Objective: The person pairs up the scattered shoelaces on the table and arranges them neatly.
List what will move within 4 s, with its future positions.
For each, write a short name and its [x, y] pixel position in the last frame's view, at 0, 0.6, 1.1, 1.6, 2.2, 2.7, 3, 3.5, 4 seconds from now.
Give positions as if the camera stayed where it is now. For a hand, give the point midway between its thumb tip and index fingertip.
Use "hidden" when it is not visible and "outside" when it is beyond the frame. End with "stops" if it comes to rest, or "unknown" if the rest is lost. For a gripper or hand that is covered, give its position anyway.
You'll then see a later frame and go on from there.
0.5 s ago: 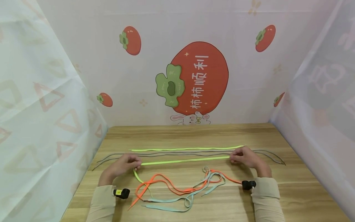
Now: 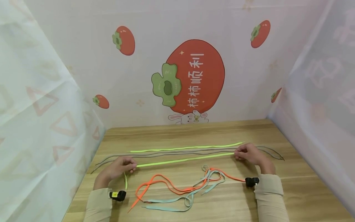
neon yellow shoelace: [183, 160] [184, 159] [186, 151] [187, 145] stops
left hand: [132, 168] [120, 167] [122, 159] [125, 151] [127, 149] [123, 148] [130, 152] [163, 173] [172, 188]
right hand: [233, 156] [242, 153] [245, 148] [247, 142] [242, 143] [243, 143] [229, 147] [201, 171] [183, 187]

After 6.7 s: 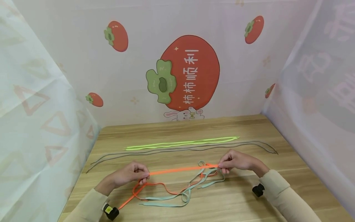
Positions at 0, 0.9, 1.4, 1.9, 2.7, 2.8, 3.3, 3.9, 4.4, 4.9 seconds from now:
orange shoelace: [182, 170] [183, 167] [180, 160] [180, 155] stops
left hand: [144, 178] [128, 177] [111, 172] [113, 166] [116, 164] [116, 164] [117, 165] [115, 164] [147, 172] [165, 190]
right hand: [218, 169] [241, 161] [243, 154] [242, 150] [236, 150] [236, 150] [238, 151] [244, 149] [220, 156] [200, 170]

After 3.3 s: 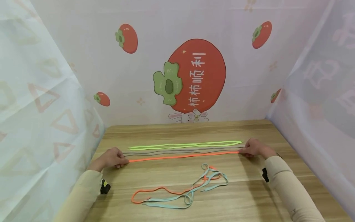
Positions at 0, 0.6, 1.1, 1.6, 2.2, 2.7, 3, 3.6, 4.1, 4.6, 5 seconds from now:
orange shoelace: [179, 194] [179, 194] [179, 194] [179, 194] [185, 189] [184, 183] [184, 180] [183, 175] [182, 175] stops
left hand: [122, 165] [120, 163] [152, 173] [169, 191] [183, 191] [180, 184] [173, 181] [162, 180] [157, 180] [155, 181] [154, 182]
right hand: [242, 155] [249, 153] [225, 159] [204, 173] [183, 188] [186, 186] [190, 182] [203, 174] [216, 173] [231, 174] [243, 173]

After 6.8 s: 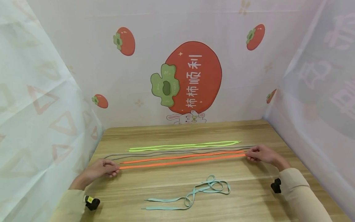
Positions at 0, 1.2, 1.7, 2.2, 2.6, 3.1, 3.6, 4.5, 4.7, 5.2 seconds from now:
light blue shoelace: [195, 187] [195, 187] [195, 187] [195, 187] [195, 187] [192, 187] [187, 183] [188, 181] [189, 179] [191, 175]
left hand: [115, 170] [118, 167] [111, 173] [138, 182] [165, 189] [184, 187] [186, 185] [181, 184] [178, 182] [171, 179]
right hand: [245, 157] [243, 156] [243, 157] [218, 166] [201, 180] [190, 186] [186, 184] [191, 181] [193, 179] [198, 175]

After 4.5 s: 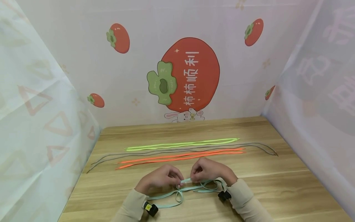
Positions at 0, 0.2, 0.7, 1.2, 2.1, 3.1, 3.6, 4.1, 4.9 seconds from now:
light blue shoelace: [186, 181] [187, 179] [189, 174] [192, 171] [187, 166] [179, 162] [180, 161] stops
left hand: [180, 184] [176, 182] [169, 179] [158, 175] [129, 170] [118, 169] [119, 169] stops
right hand: [189, 180] [191, 179] [196, 174] [199, 172] [206, 167] [221, 159] [229, 157] [238, 157] [241, 157]

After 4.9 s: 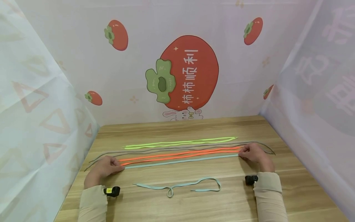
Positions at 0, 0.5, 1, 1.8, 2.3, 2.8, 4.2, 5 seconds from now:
light blue shoelace: [181, 184] [181, 184] [181, 184] [180, 186] [176, 183] stops
left hand: [117, 170] [118, 167] [149, 183] [171, 189] [173, 181] [173, 182] [151, 185] [134, 187]
right hand: [239, 156] [235, 154] [208, 172] [177, 191] [172, 188] [173, 187] [192, 180] [211, 180]

